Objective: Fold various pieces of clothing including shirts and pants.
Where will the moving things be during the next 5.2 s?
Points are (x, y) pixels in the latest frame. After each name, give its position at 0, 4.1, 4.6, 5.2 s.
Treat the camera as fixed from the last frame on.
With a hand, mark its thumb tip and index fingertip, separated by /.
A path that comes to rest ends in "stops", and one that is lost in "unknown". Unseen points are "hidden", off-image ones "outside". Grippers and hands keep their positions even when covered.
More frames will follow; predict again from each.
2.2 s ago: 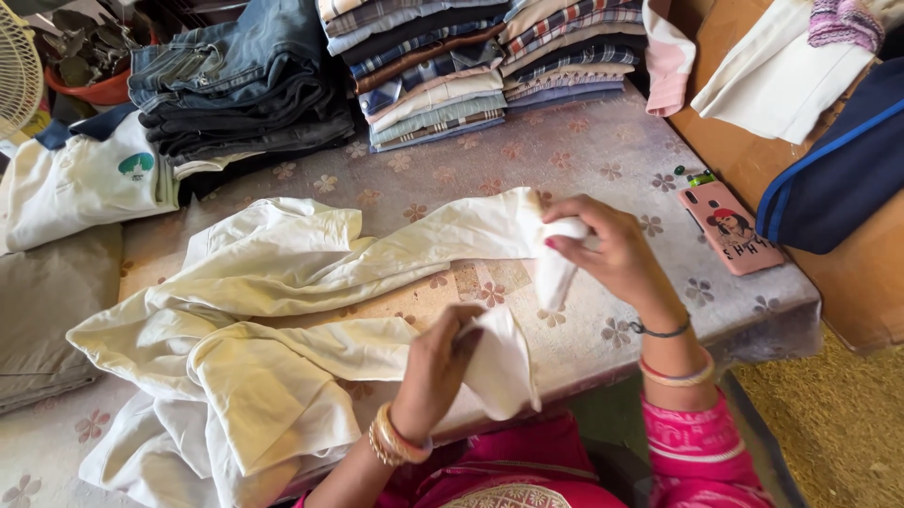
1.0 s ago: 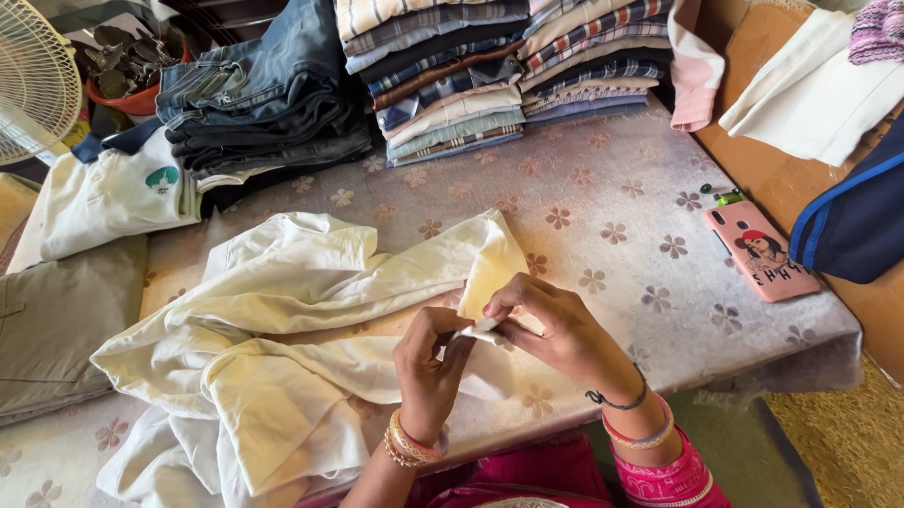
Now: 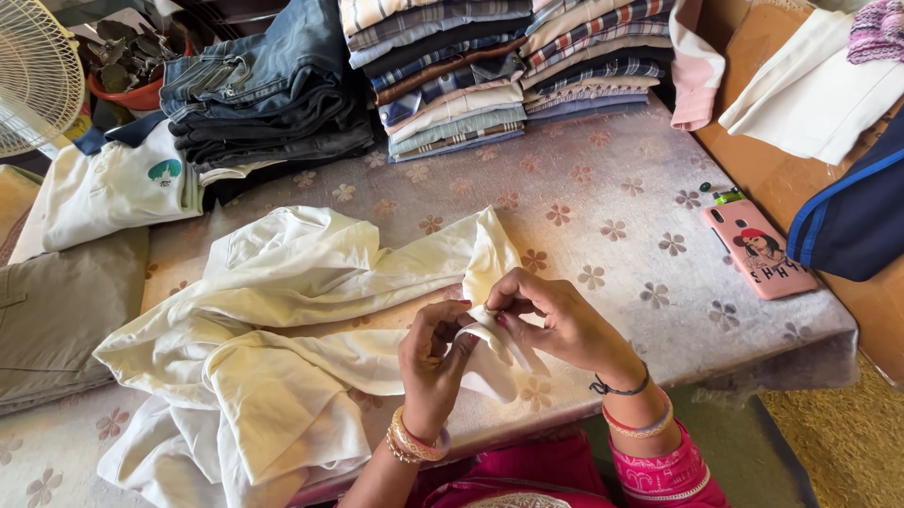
white pants: (275, 313) (419, 281) (422, 289) (378, 323)
left hand: (473, 334)/(464, 307) (182, 195)/(193, 190) (367, 315)/(360, 273) outside/(187, 484)
right hand: (499, 320)/(496, 304) outside (833, 79)/(856, 64) (626, 269)/(613, 236)

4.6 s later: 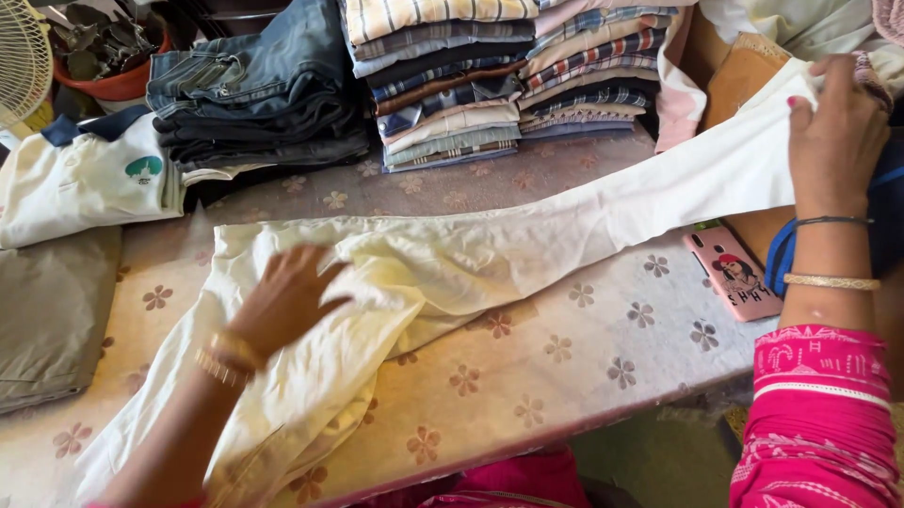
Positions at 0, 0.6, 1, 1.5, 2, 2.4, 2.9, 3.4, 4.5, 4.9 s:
white pants: (410, 279) (364, 310) (373, 299) (333, 300) (387, 320) (384, 319) (355, 334) (354, 339) (350, 309) (353, 316)
left hand: (355, 299)/(350, 258) (166, 493)/(157, 466) (205, 437)/(142, 383) (87, 335)/(17, 282) (82, 375)/(75, 353) (155, 456)/(83, 404) (117, 446)/(65, 388) (116, 445)/(91, 401) (350, 409)/(341, 366) (316, 451)/(324, 442)
right hand: (800, 101)/(820, 88) (606, 270)/(595, 238) (620, 250)/(601, 220) (687, 180)/(677, 176) (732, 288)/(712, 251) (436, 236)/(437, 216) (346, 235)/(315, 225) (350, 291)/(332, 268) (366, 322)/(361, 311) (377, 313)/(378, 303)

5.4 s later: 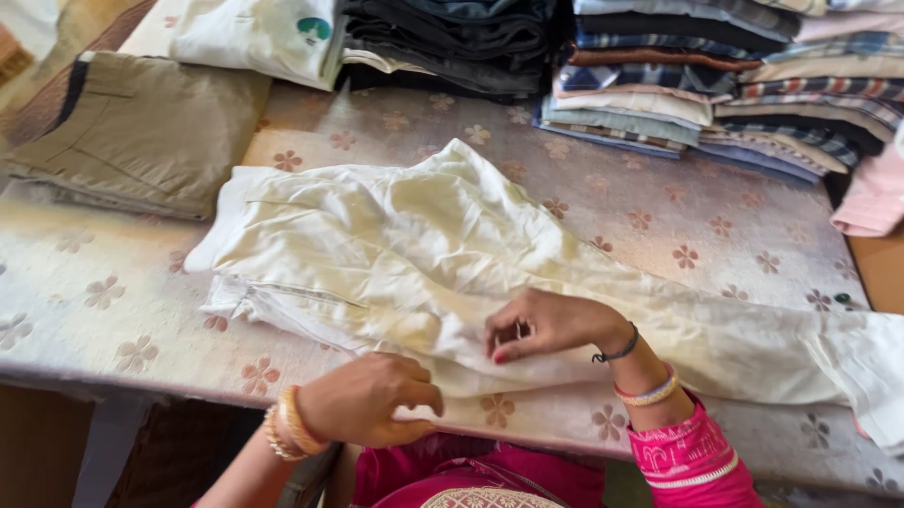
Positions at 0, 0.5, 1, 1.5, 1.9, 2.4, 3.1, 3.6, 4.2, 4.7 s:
white pants: (487, 275) (479, 262) (487, 271) (480, 252) (483, 268) (498, 263) (501, 273) (500, 278) stops
left hand: (423, 429)/(431, 415) (342, 355)/(355, 342) (313, 321)/(323, 280) (263, 273)/(271, 257) (296, 243)/(282, 235) (365, 302)/(358, 265) (319, 245)/(319, 226) (292, 239)/(295, 214) (240, 289)/(214, 288) (209, 293)/(207, 284)
right hand: (495, 363)/(494, 356) (458, 360)/(439, 326) (449, 376)/(456, 366) (449, 331)/(451, 311) (345, 335)/(309, 293) (359, 252)/(308, 228) (357, 357)/(298, 335) (352, 364)/(316, 358) (351, 364)/(305, 347) (348, 391)/(321, 363)

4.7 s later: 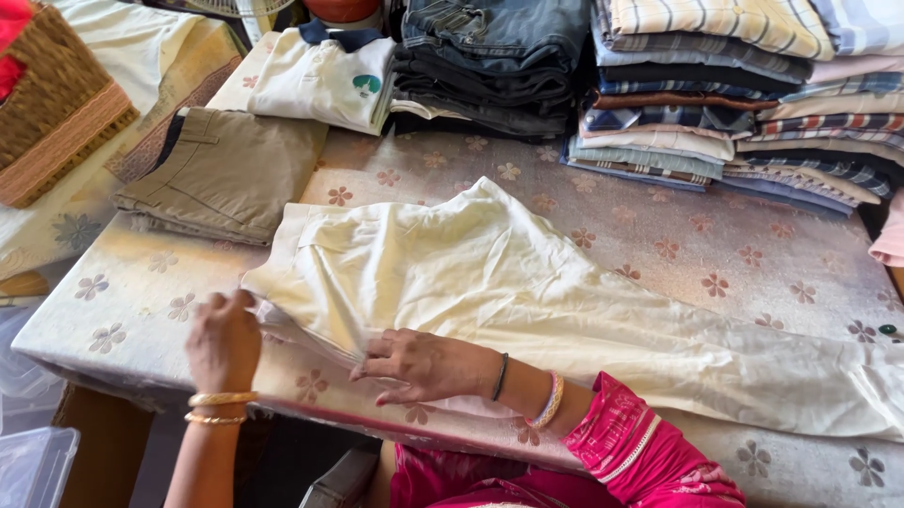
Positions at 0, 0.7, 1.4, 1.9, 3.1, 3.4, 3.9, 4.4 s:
white pants: (525, 308) (512, 312) (509, 306) (521, 290) (526, 292) (533, 300) (554, 302) (562, 302)
left hand: (257, 314)/(255, 306) (402, 298)/(377, 243) (359, 231)/(349, 199) (374, 211)/(353, 173) (309, 285)/(323, 265) (288, 306)/(317, 278) (509, 328)/(525, 278) (529, 358)/(565, 325)
right hand: (380, 409)/(355, 380) (522, 227)/(535, 215) (516, 232)/(535, 216) (548, 210)/(560, 200) (550, 356)/(546, 340) (536, 424)/(549, 401) (564, 407)/(573, 396) (853, 405)/(892, 400)

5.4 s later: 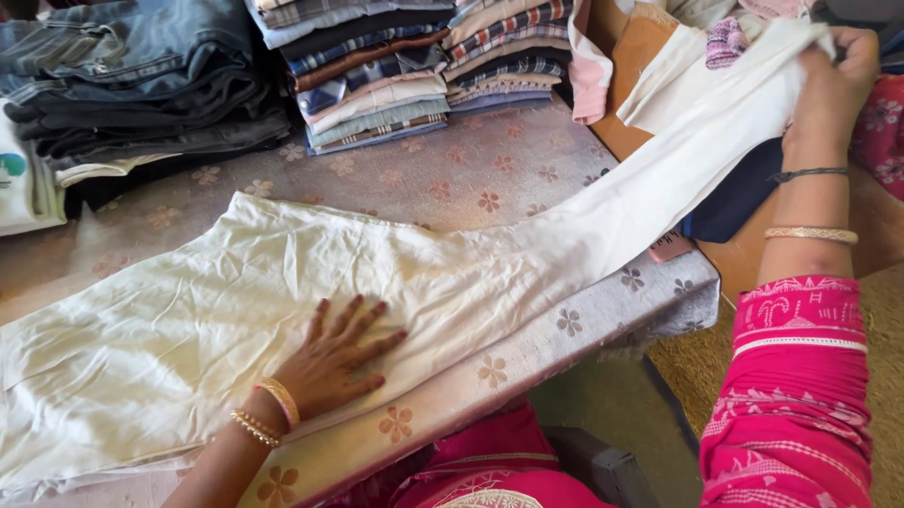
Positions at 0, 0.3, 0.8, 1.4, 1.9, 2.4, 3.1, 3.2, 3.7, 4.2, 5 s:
white pants: (374, 289) (352, 291) (292, 320) (291, 316) (293, 316) (292, 320) (297, 316) (299, 318) (296, 316) (290, 326) (291, 327)
left hand: (385, 379)/(406, 330) (392, 364)/(408, 339) (314, 301)/(295, 265) (298, 343)/(323, 304) (284, 337)/(306, 315) (311, 355)/(307, 284) (325, 357)/(334, 307) (326, 362)/(333, 308) (302, 355)/(313, 317) (366, 387)/(370, 353) (341, 411)/(320, 407)
right hand: (806, 50)/(820, 40) (668, 78)/(679, 39) (446, 241)/(427, 202) (479, 239)/(467, 226) (502, 259)/(505, 244) (510, 227)/(518, 210) (538, 235)/(545, 226) (541, 237)/(553, 223) (549, 259)/(544, 243) (509, 329)/(508, 306) (572, 292)/(569, 307)

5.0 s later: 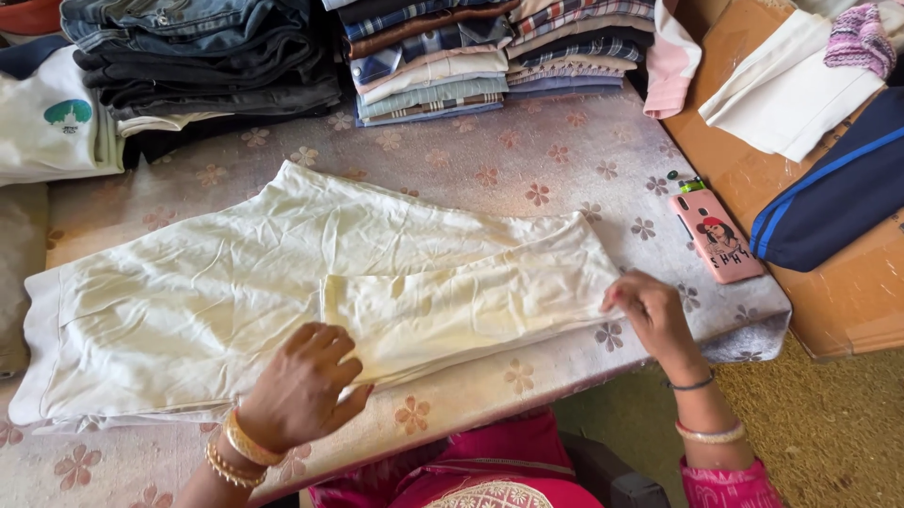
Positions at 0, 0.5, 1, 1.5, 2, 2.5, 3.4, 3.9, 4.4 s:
left hand: (368, 385)/(347, 378) (428, 364)/(425, 297) (296, 223)/(281, 210) (318, 221)/(312, 191) (310, 224)/(298, 190) (302, 221)/(300, 218) (318, 218)/(305, 209) (338, 207)/(325, 189) (310, 224)/(300, 185)
right hand: (615, 294)/(609, 308) (562, 289)/(575, 230) (514, 221)/(517, 201) (360, 197)/(353, 174) (356, 194)/(341, 179) (355, 217)/(365, 215) (353, 209)/(350, 188) (363, 192)/(368, 186) (379, 179)/(381, 173)

